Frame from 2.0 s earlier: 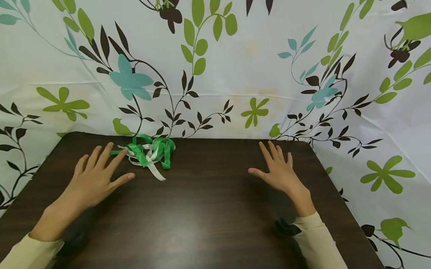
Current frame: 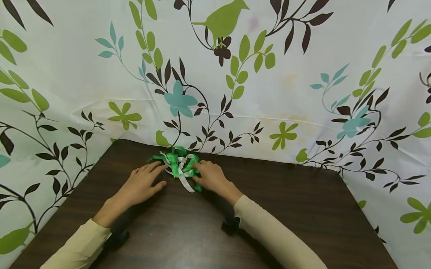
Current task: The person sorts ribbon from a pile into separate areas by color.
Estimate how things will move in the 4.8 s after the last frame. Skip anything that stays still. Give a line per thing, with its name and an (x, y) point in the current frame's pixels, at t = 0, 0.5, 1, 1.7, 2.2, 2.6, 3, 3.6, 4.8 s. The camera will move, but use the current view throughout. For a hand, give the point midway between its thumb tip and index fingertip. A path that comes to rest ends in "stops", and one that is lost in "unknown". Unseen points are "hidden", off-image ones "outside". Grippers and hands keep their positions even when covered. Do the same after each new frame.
green ribbon: hidden hidden hidden hidden (204, 184) (206, 185) (208, 181) (211, 180) (226, 165)
white ribbon: (181, 170) (188, 178) (208, 196) (225, 215) (236, 224) stops
left hand: (162, 176) (167, 176) (180, 175) (208, 181) (202, 183) (204, 185) (206, 185) (203, 177) (187, 159)
right hand: (189, 174) (199, 188) (219, 204) (234, 216) (218, 187) (208, 193) (209, 189) (211, 194) (245, 170)

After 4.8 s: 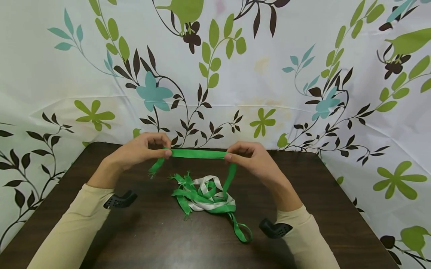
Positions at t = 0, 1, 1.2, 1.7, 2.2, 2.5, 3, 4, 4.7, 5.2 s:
green ribbon: (205, 155) (209, 150) (209, 150) (210, 147) (208, 145) (207, 145) (205, 147) (202, 154) (201, 150) (199, 150)
left hand: (165, 153) (152, 144) (149, 143) (139, 138) (130, 136) (124, 134) (119, 132) (108, 132) (101, 132) (95, 133)
right hand: (224, 158) (240, 153) (242, 154) (250, 154) (257, 150) (257, 152) (256, 157) (269, 174) (289, 165) (294, 161)

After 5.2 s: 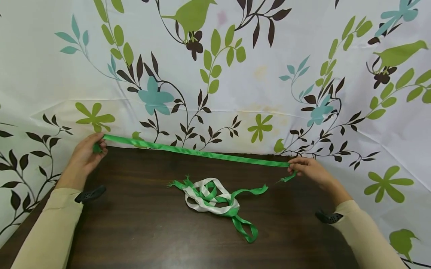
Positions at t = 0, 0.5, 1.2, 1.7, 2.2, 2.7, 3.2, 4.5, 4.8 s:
green ribbon: (199, 153) (199, 156) (199, 153) (198, 156) (197, 156) (195, 160) (199, 161) (202, 172) (202, 172)
green ribbon: (245, 227) (245, 227) (245, 227) (245, 227) (245, 227) (245, 227) (245, 227) (242, 225) (240, 219)
left hand: (94, 136) (96, 138) (107, 145) (108, 148) (109, 149) (109, 149) (107, 145) (177, 165) (196, 177)
right hand: (290, 165) (289, 165) (287, 160) (287, 164) (290, 167) (298, 165) (284, 173) (237, 193) (236, 191)

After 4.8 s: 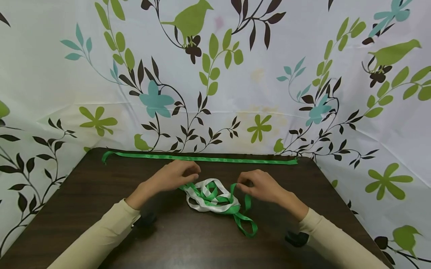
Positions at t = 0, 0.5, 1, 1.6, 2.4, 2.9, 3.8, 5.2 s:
green ribbon: (241, 218) (236, 204) (220, 176) (216, 166) (219, 153) (215, 148) (215, 153) (207, 154)
left hand: (197, 177) (221, 185) (216, 181) (209, 172) (187, 158) (162, 151) (141, 151) (120, 146)
right hand: (236, 190) (229, 181) (230, 172) (244, 163) (277, 150) (292, 147) (297, 156) (293, 161)

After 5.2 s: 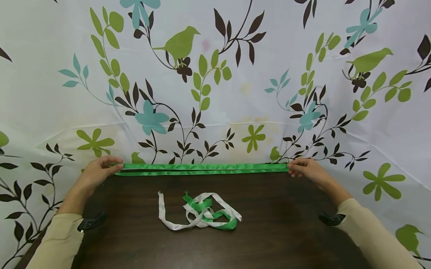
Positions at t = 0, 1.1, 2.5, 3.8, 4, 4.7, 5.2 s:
green ribbon: (203, 167) (202, 172) (203, 176) stops
left hand: (117, 164) (122, 172) (122, 172) (189, 196) (193, 200) (198, 209) (201, 207)
right hand: (289, 167) (280, 172) (286, 169) (249, 173) (236, 179) (221, 190) (217, 194)

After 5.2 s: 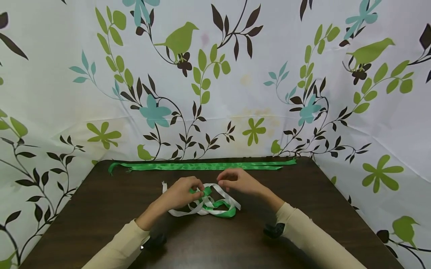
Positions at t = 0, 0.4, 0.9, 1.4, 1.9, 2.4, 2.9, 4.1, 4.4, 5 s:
green ribbon: (218, 204) (215, 204) (207, 195) (208, 183) (214, 179) (214, 181) (216, 182) (217, 182) stops
left hand: (201, 196) (203, 191) (201, 183) (194, 182) (186, 180) (176, 175) (169, 172) (153, 160) (158, 170) (161, 176)
right hand: (216, 184) (209, 186) (206, 186) (209, 187) (217, 183) (222, 189) (225, 190) (232, 194) (236, 190) (243, 185)

